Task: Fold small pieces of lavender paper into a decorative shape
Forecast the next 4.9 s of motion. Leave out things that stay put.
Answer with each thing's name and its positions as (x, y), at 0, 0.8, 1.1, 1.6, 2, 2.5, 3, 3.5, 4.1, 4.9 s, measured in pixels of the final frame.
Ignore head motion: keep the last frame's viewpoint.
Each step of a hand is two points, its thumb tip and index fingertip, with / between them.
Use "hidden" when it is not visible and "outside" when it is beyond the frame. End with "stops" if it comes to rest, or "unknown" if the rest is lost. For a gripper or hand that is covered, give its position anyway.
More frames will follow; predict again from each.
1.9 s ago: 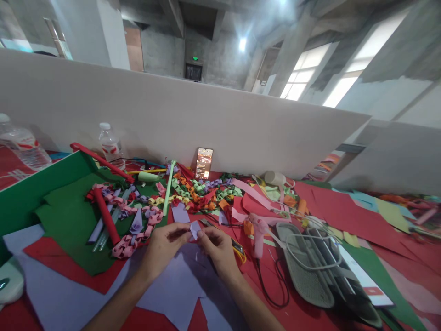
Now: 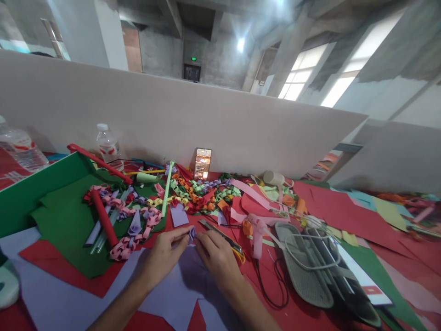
small folded lavender paper piece: (192, 234) (190, 235) (189, 231) (189, 230) (193, 234) (193, 236) (191, 234) (190, 234) (191, 238) (191, 245)
left hand: (190, 236)/(195, 226) (191, 236)/(196, 227) (190, 232)/(190, 223) (183, 229)/(189, 220) (188, 237)/(194, 224) (192, 232)/(193, 230) (192, 233)/(193, 226) (189, 231)/(190, 228) (189, 235)/(194, 233) (196, 244)/(198, 239)
right hand: (197, 239)/(193, 239) (198, 242)/(190, 237) (200, 235)/(196, 234) (195, 230)/(188, 242) (197, 231)/(198, 242) (198, 237)/(195, 240) stops

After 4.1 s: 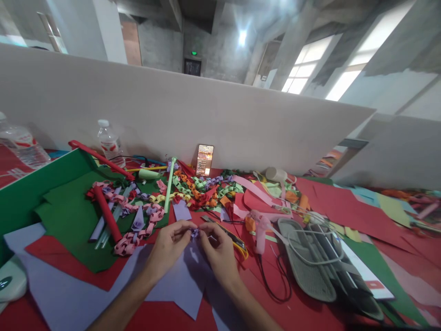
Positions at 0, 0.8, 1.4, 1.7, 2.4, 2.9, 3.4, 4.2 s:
left hand: (193, 231)/(197, 229) (200, 239)/(201, 235) (192, 231)/(190, 222) (194, 231)/(190, 225) (194, 231)/(191, 226) (194, 234)/(193, 229) (192, 233)/(192, 225) (193, 228)/(198, 225)
right hand: (201, 231)/(198, 230) (200, 234)/(197, 232) (198, 236)/(195, 238) (197, 235)/(192, 237) (201, 230)/(197, 236) (196, 234)/(198, 240) (201, 228)/(199, 231) (202, 236)/(195, 234)

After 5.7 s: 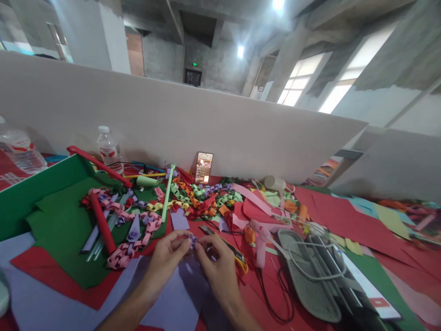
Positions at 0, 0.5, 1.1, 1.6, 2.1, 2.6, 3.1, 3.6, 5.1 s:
small folded lavender paper piece: (194, 242) (192, 242) (194, 242) (193, 242) (193, 243) (194, 243) (197, 244) (193, 247) (189, 257)
left hand: (193, 238)/(193, 235) (192, 236)/(192, 235) (195, 246)/(195, 237) (195, 246)/(196, 237) (195, 246)/(196, 237) (195, 247)/(197, 239) (196, 245)/(198, 237) (194, 245)/(194, 240) (192, 254)/(189, 261)
right hand: (198, 243)/(197, 247) (196, 242)/(197, 247) (198, 241)/(199, 250) (197, 242)/(198, 248) (196, 242)/(197, 250) (198, 244)/(197, 249) (200, 245)/(198, 248) (197, 250)/(195, 252) (197, 258)/(190, 256)

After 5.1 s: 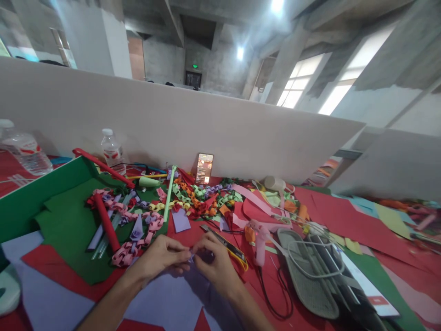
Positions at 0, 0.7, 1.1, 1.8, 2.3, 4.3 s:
small folded lavender paper piece: (191, 256) (190, 257) (194, 247) (194, 249) (193, 251) (191, 238)
left hand: (193, 252)/(190, 259) (193, 251)/(188, 261) (196, 243)/(195, 247) (196, 247)/(195, 248) (196, 247)/(193, 252) (191, 236)/(192, 233)
right hand: (198, 256)/(191, 254) (196, 256)/(190, 257) (201, 249)/(198, 249) (200, 250)/(197, 252) (199, 250)/(196, 252) (214, 190)/(211, 187)

